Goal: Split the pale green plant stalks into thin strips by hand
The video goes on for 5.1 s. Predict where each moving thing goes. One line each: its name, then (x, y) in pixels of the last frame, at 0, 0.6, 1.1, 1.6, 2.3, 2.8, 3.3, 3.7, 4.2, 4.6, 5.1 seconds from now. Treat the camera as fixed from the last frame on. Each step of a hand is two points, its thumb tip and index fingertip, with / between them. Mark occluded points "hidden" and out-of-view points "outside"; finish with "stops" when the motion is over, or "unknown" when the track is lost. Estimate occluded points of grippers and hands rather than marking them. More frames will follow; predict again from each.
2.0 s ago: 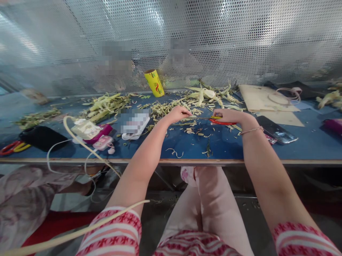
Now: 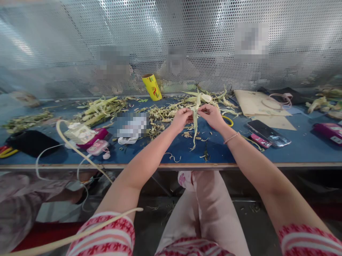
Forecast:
right hand: (197, 113)/(198, 112) (196, 112)/(199, 110) (195, 112)/(198, 113) (195, 113)/(196, 114) (197, 113)/(196, 113) (196, 112)/(196, 113) (197, 111)/(199, 115) (198, 110)/(200, 114) (195, 108)/(197, 114) (193, 111)/(198, 119) (195, 112)/(201, 118)

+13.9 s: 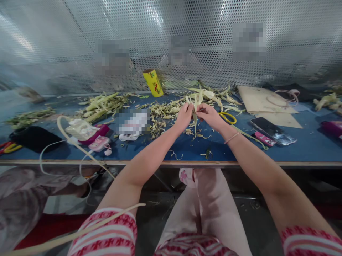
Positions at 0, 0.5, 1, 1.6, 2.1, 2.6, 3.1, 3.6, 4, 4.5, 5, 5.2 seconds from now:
pale green plant stalk: (194, 112) (192, 112) (191, 107) (192, 107) (190, 110) (194, 110) (195, 109) (195, 111) (186, 108) (194, 110) (199, 108) (198, 108)
left hand: (194, 102)/(191, 110) (194, 102)/(193, 109) (192, 98)/(192, 109) (195, 104)/(193, 109) (193, 105)/(194, 107) (199, 106)/(196, 112) (197, 104)/(195, 107) (197, 104)/(193, 109) (186, 99)/(184, 104) (196, 104)/(191, 110) (199, 107)/(196, 109) (198, 106)/(195, 109)
right hand: (196, 114)/(197, 112) (196, 113)/(193, 115) (195, 113)/(186, 110) (203, 105)/(197, 99) (206, 110)/(204, 107) (196, 108)/(199, 107) (199, 111)/(199, 109) (198, 108)/(200, 115) (199, 110)/(201, 116) (195, 111)/(198, 115) (199, 106)/(200, 110) (199, 106)/(201, 109)

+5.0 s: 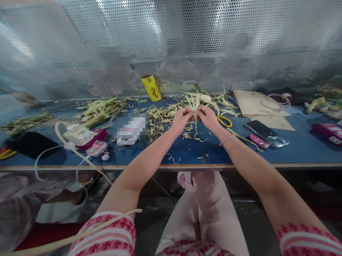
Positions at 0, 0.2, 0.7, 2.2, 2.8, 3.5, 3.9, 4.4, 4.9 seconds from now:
left hand: (195, 112)/(192, 114) (195, 111)/(191, 114) (191, 109)/(190, 113) (192, 111)/(189, 112) (196, 115)/(194, 117) (193, 114)/(191, 117) (192, 114)/(190, 117) (187, 113)/(186, 115) (187, 109)/(186, 113)
right hand: (195, 111)/(197, 115) (195, 110)/(197, 114) (195, 110)/(197, 113) (195, 113)/(196, 117) (196, 112)/(200, 117) (195, 112)/(200, 118) (195, 113)/(198, 119) (193, 118)/(196, 120) (194, 117)/(194, 123)

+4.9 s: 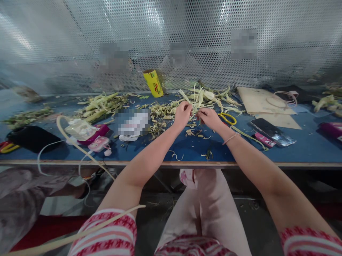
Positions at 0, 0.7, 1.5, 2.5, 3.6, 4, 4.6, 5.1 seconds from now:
pale green plant stalk: (194, 106) (198, 101) (190, 97) (176, 94) (188, 96) (194, 100) (197, 110) (195, 107)
thin green plant strip: hidden hidden hidden (187, 127) (198, 109) stops
left hand: (191, 105)/(190, 109) (198, 107)/(197, 108) (195, 105)/(196, 110) (181, 100)/(181, 104) (190, 104)/(190, 106) (192, 105)/(190, 105) (200, 115)/(197, 112) (200, 113)/(198, 104)
right hand: (198, 113)/(198, 119) (198, 110)/(200, 117) (195, 114)/(198, 119) (194, 131)/(192, 130) (203, 105)/(205, 106) (203, 103)/(207, 104) (203, 105)/(202, 102) (199, 108)/(198, 107)

